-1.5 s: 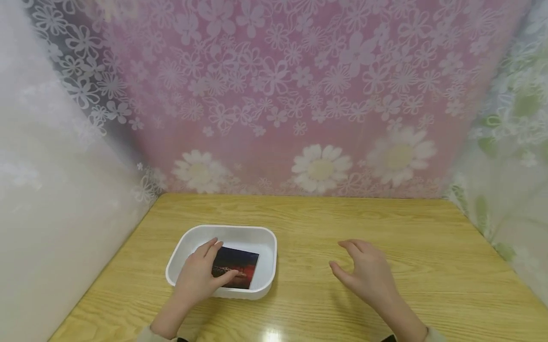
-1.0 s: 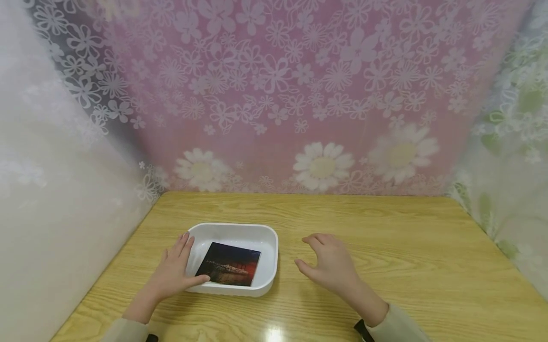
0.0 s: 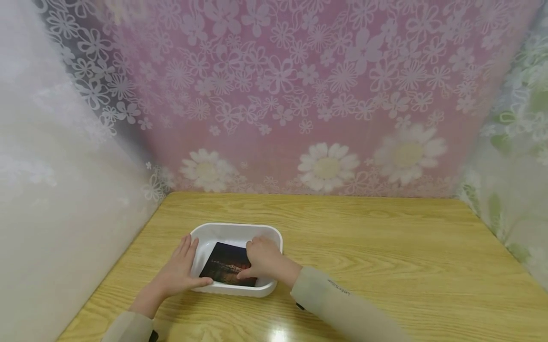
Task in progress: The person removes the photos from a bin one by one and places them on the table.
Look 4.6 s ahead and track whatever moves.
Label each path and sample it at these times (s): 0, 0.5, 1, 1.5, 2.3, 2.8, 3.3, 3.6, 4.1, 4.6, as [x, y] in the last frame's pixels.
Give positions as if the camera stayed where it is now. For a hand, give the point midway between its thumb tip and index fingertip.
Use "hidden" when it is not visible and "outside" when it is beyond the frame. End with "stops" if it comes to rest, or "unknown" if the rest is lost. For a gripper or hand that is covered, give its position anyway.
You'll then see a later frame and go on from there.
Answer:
dark photo of a ship at night: [233, 264] [231, 264] [231, 263] [231, 261] [250, 232] [322, 230] [355, 236] [340, 235] [316, 237] [310, 242]
right hand: [251, 266] [252, 273] [253, 268] [252, 257] [278, 231] [347, 236] [376, 245] [361, 243] [337, 246] [333, 253]

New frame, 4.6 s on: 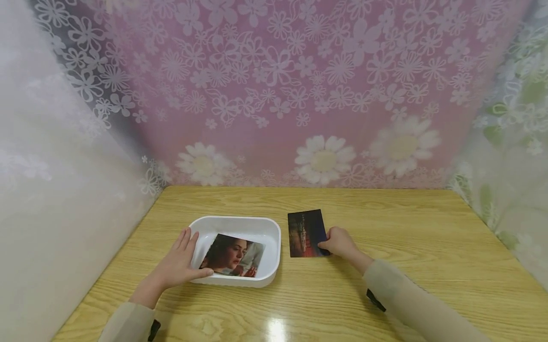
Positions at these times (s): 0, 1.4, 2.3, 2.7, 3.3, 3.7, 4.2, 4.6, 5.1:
right hand: [330, 245] [316, 231] [261, 234] [254, 257] [255, 258] [258, 264] [258, 260] [256, 256] [254, 245]

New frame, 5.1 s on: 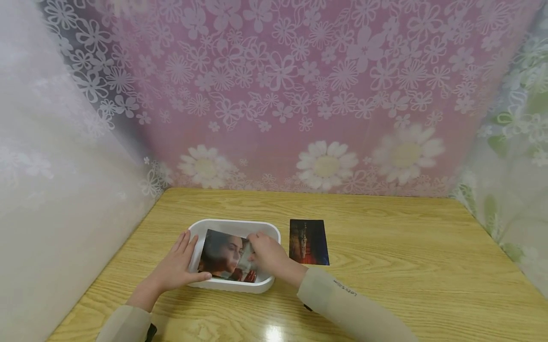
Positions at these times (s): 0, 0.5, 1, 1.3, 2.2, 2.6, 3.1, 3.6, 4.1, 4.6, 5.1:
photo of a woman's face: [229, 256] [229, 253] [248, 228] [274, 221] [361, 234] [363, 238] [360, 241] stops
right hand: [254, 250] [254, 242] [275, 227] [300, 228] [379, 248] [384, 252] [383, 255] [381, 257] [379, 257] [367, 240] [326, 240]

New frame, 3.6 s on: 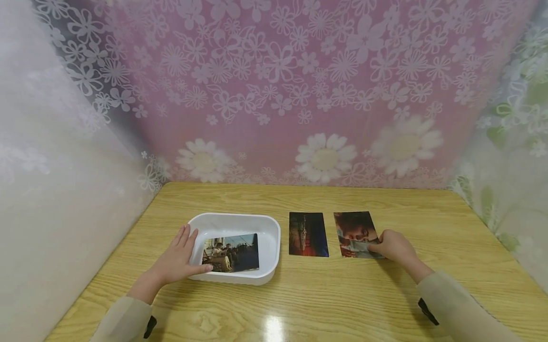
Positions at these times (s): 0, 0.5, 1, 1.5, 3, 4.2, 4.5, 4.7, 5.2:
right hand: [380, 249] [378, 250] [366, 232] [326, 233] [244, 248] [249, 255] [250, 256] [250, 257] [247, 253]

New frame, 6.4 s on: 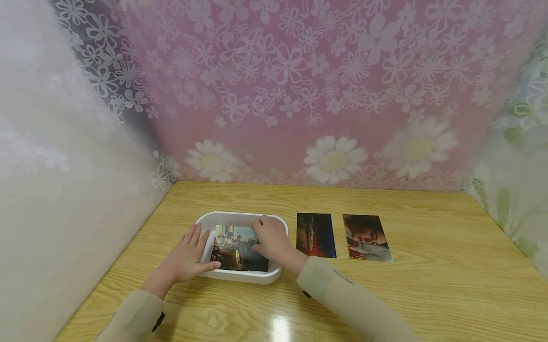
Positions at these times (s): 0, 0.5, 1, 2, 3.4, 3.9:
photo of a vintage street scene: [240, 248] [235, 251] [239, 239] [339, 228] [425, 247] [421, 249]
right hand: [258, 239] [256, 235] [266, 226] [364, 232] [455, 262] [450, 264]

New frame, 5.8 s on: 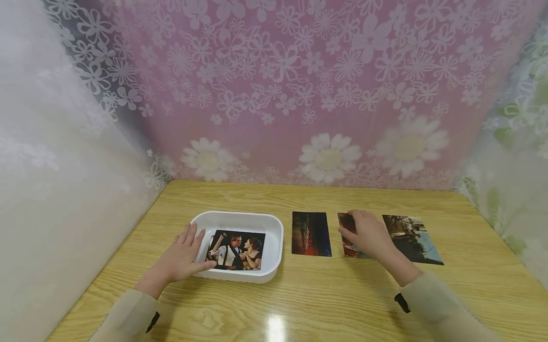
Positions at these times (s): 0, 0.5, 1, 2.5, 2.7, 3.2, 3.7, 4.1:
right hand: [349, 221] [302, 226] [265, 230] [254, 251] [253, 252] [255, 256] [254, 253] [254, 250]

